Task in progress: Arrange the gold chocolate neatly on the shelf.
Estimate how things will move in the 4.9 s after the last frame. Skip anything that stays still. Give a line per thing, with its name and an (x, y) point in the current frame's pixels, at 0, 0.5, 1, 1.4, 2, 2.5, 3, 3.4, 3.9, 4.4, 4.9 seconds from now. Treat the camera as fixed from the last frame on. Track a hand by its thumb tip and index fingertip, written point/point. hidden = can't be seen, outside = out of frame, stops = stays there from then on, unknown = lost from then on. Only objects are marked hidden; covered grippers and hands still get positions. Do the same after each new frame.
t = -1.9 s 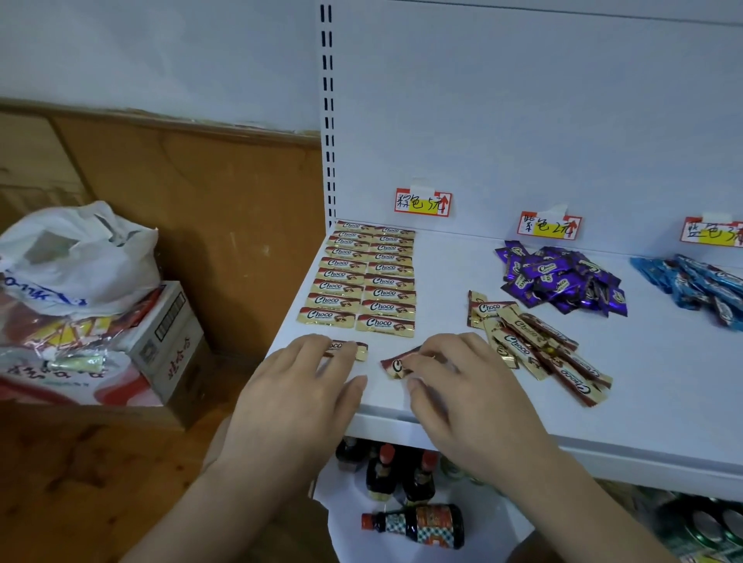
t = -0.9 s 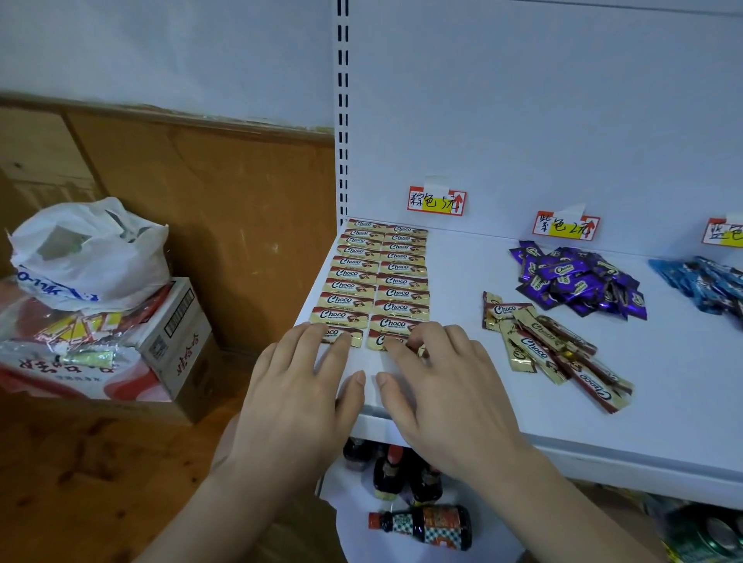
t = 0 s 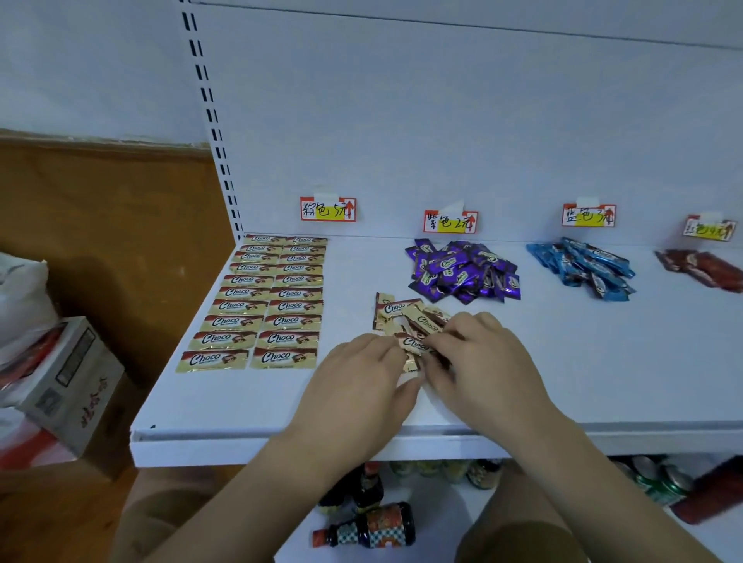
gold chocolate bar: hidden hidden (384, 370) (380, 386) (343, 396) (203, 396) (201, 387) (203, 386) (210, 374) stops
gold chocolate bar: (418, 345) (428, 327) (402, 357) (399, 356) (387, 370) (283, 389) (274, 380) (274, 378) (276, 380) stops
gold chocolate bar: (399, 308) (399, 308) (399, 308) (399, 308) (399, 308) (399, 308) (399, 308) (399, 308) (399, 308) (400, 307) (382, 292)
gold chocolate bar: (383, 311) (383, 311) (383, 311) (383, 311) (383, 311) (383, 311) (383, 311) (383, 311) (383, 311) (392, 288) (402, 265)
left hand: (411, 379)/(393, 378) (421, 357)/(400, 345) (341, 396)/(367, 381) (354, 387)/(368, 375) (361, 441)/(343, 410) (231, 439)/(213, 405) (236, 428)/(214, 396) (237, 428)/(215, 392) (325, 371)/(321, 343) (400, 316)/(374, 314) (366, 294)/(361, 288)
right hand: (432, 356)/(436, 355) (460, 326)/(456, 330) (432, 354)/(425, 348) (424, 370)/(413, 358) (400, 382)/(400, 372) (286, 420)/(295, 394) (278, 419)/(290, 388) (274, 419)/(288, 388) (389, 356)/(395, 333) (408, 311)/(404, 306) (405, 262)/(405, 255)

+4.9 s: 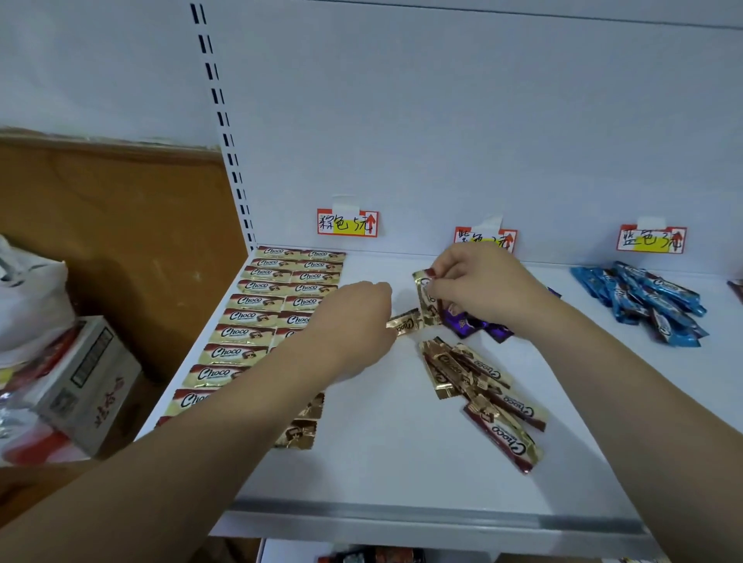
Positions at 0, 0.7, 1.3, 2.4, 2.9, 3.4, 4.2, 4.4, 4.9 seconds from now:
gold chocolate bar: (403, 323) (405, 322) (395, 325) (384, 316) (386, 301) (372, 284) (373, 272) stops
gold chocolate bar: (427, 296) (417, 283) (398, 291) (381, 280) (376, 272) (365, 258) stops
left hand: (385, 322)/(380, 315) (385, 317)/(389, 308) (369, 304)/(386, 300) (364, 312)/(381, 312) (370, 310)/(373, 301) (373, 297)/(369, 290) (369, 288)/(363, 275) stops
right hand: (430, 289)/(431, 282) (414, 259)/(397, 262) (409, 298)/(410, 312) (412, 305)/(401, 302) (404, 289)/(397, 279) (382, 270)/(385, 272) (375, 294)/(385, 270) stops

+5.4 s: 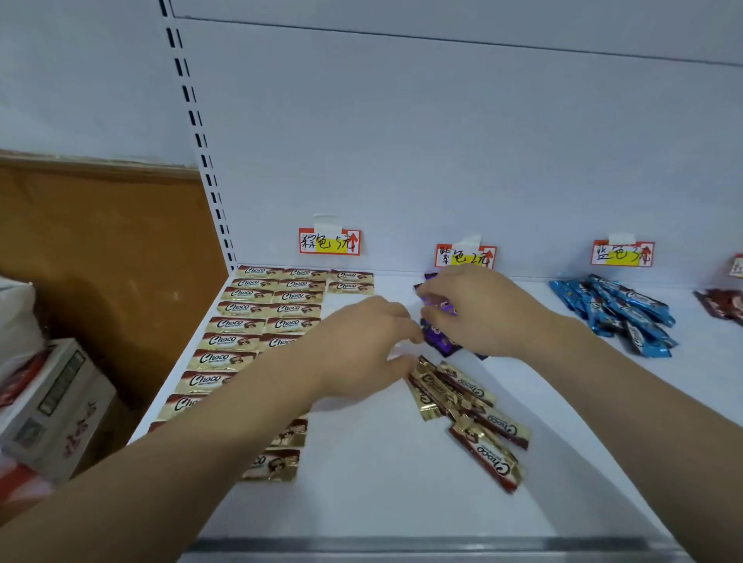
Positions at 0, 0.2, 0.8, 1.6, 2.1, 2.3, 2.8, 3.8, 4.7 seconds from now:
gold chocolate bar: hidden (432, 391) (374, 352) (374, 352) (369, 346) (363, 339) (355, 334) (360, 315) hidden
gold chocolate bar: (468, 385) (468, 387) (435, 325) (373, 327) (363, 314) (353, 304) (345, 301) (351, 302) (351, 302)
left hand: (416, 355)/(422, 340) (426, 393)/(435, 380) (361, 335)/(369, 340) (353, 347)/(370, 344) (361, 357)/(358, 347) (358, 350)/(360, 331) (350, 344)/(348, 332) (350, 329)/(347, 319) (399, 359)/(406, 341)
right hand: (425, 309)/(419, 302) (462, 366)/(467, 366) (459, 327)/(461, 345) (405, 339)/(373, 325) (386, 327)/(375, 314) (365, 318)/(368, 325) (353, 316)/(357, 318) (372, 350)/(392, 323) (429, 322)/(430, 318)

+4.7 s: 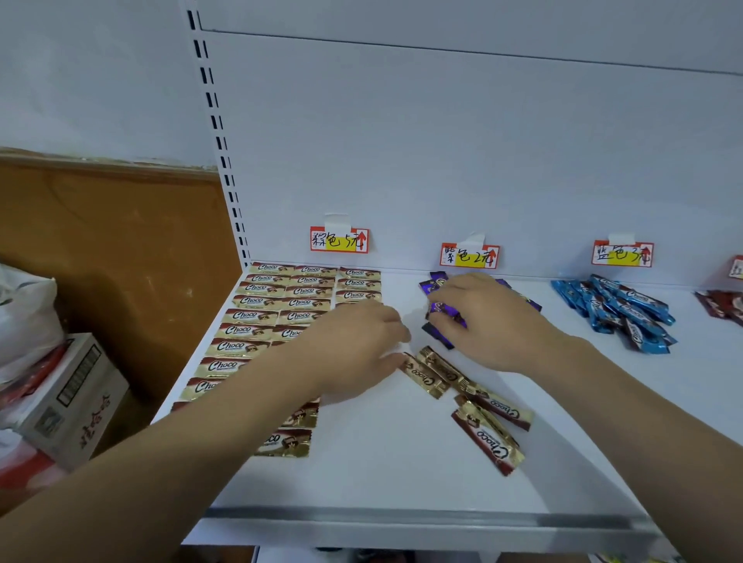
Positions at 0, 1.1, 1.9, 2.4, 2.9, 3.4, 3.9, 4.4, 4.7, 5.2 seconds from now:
gold chocolate bar: (423, 375) (392, 360) (391, 364) (380, 366) (376, 366) (357, 360) (362, 359) (366, 341) stops
gold chocolate bar: (445, 368) (432, 354) (416, 353) (391, 340) (373, 332) (350, 325) (356, 325) stops
left hand: (404, 349)/(411, 333) (381, 349)/(391, 342) (375, 369)/(389, 355) (367, 369)/(369, 369) (371, 382)/(376, 364) (365, 382)/(369, 360) (369, 379)/(374, 346) (369, 361)/(362, 336) (369, 358)/(363, 337) (408, 380)/(406, 352)
right hand: (434, 315)/(435, 313) (454, 336)/(431, 336) (442, 355)/(416, 349) (421, 347)/(409, 338) (395, 337)/(384, 338) (361, 336)/(363, 337) (379, 350)/(387, 323) (390, 380)/(404, 356) (390, 379)/(403, 353) (447, 352)/(440, 338)

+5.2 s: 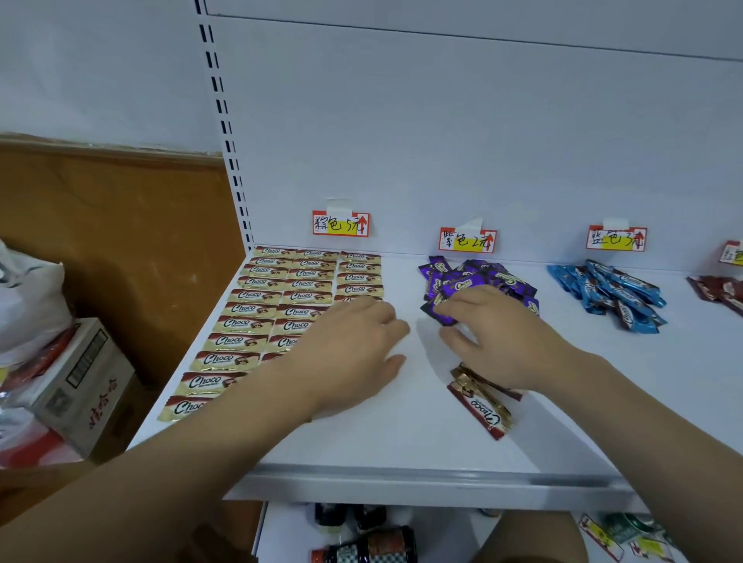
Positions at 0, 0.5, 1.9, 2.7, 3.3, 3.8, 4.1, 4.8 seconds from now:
gold chocolate bar: (478, 409) (462, 401) (405, 364) (371, 361) (367, 355) (365, 348) stops
gold chocolate bar: (493, 384) (491, 366) (432, 350) (360, 334) stops
gold chocolate bar: (488, 397) (488, 397) (488, 397) hidden hidden hidden hidden (451, 369)
left hand: (407, 354)/(405, 330) (452, 403)/(440, 397) (391, 359)/(389, 359) (372, 385)/(362, 376) (372, 379)/(376, 344) (369, 368)/(371, 339) (381, 375)/(381, 336) (432, 447)/(416, 400)
right hand: (444, 330)/(438, 318) (489, 378)/(478, 365) (457, 348)/(432, 341) (377, 341)/(374, 353) (402, 368)/(406, 345) (402, 379)/(409, 349) (426, 358)/(424, 322) (473, 376)/(467, 381)

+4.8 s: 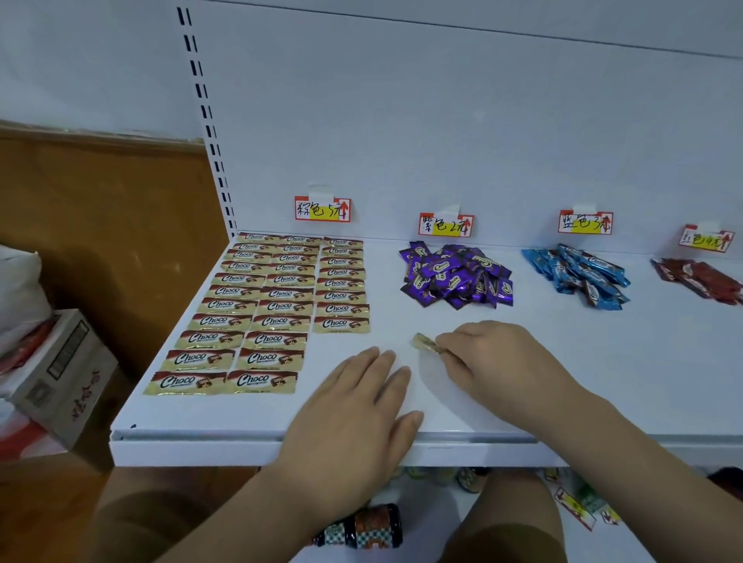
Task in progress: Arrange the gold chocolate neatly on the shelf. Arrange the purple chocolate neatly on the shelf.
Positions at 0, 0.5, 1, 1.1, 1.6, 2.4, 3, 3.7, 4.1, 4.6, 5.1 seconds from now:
gold chocolate bar: (428, 344) (435, 346) (398, 347) (381, 347) (333, 343) stops
pile of purple chocolates: (455, 275) (455, 275) (455, 275) (455, 275) (455, 275) (455, 275) (454, 271) (481, 314) (498, 333) (567, 374) (578, 366)
left hand: (409, 414)/(395, 373) (410, 411)/(397, 372) (401, 431)/(380, 385) (398, 439)/(377, 390) (389, 453)/(371, 401) (411, 449)/(392, 398) (455, 268)/(432, 257) (473, 305)/(463, 307) (497, 302)/(450, 275) (575, 354)/(516, 315) (549, 349)/(527, 341)
right hand: (448, 349)/(444, 356) (461, 357)/(440, 345) (422, 365)/(412, 347) (403, 357)/(392, 347) (334, 360)/(335, 344) (433, 390)/(430, 345) (465, 275)/(467, 254) (487, 313)/(466, 280) (475, 284)/(449, 270) (554, 318)/(510, 310) (602, 328)/(569, 316)

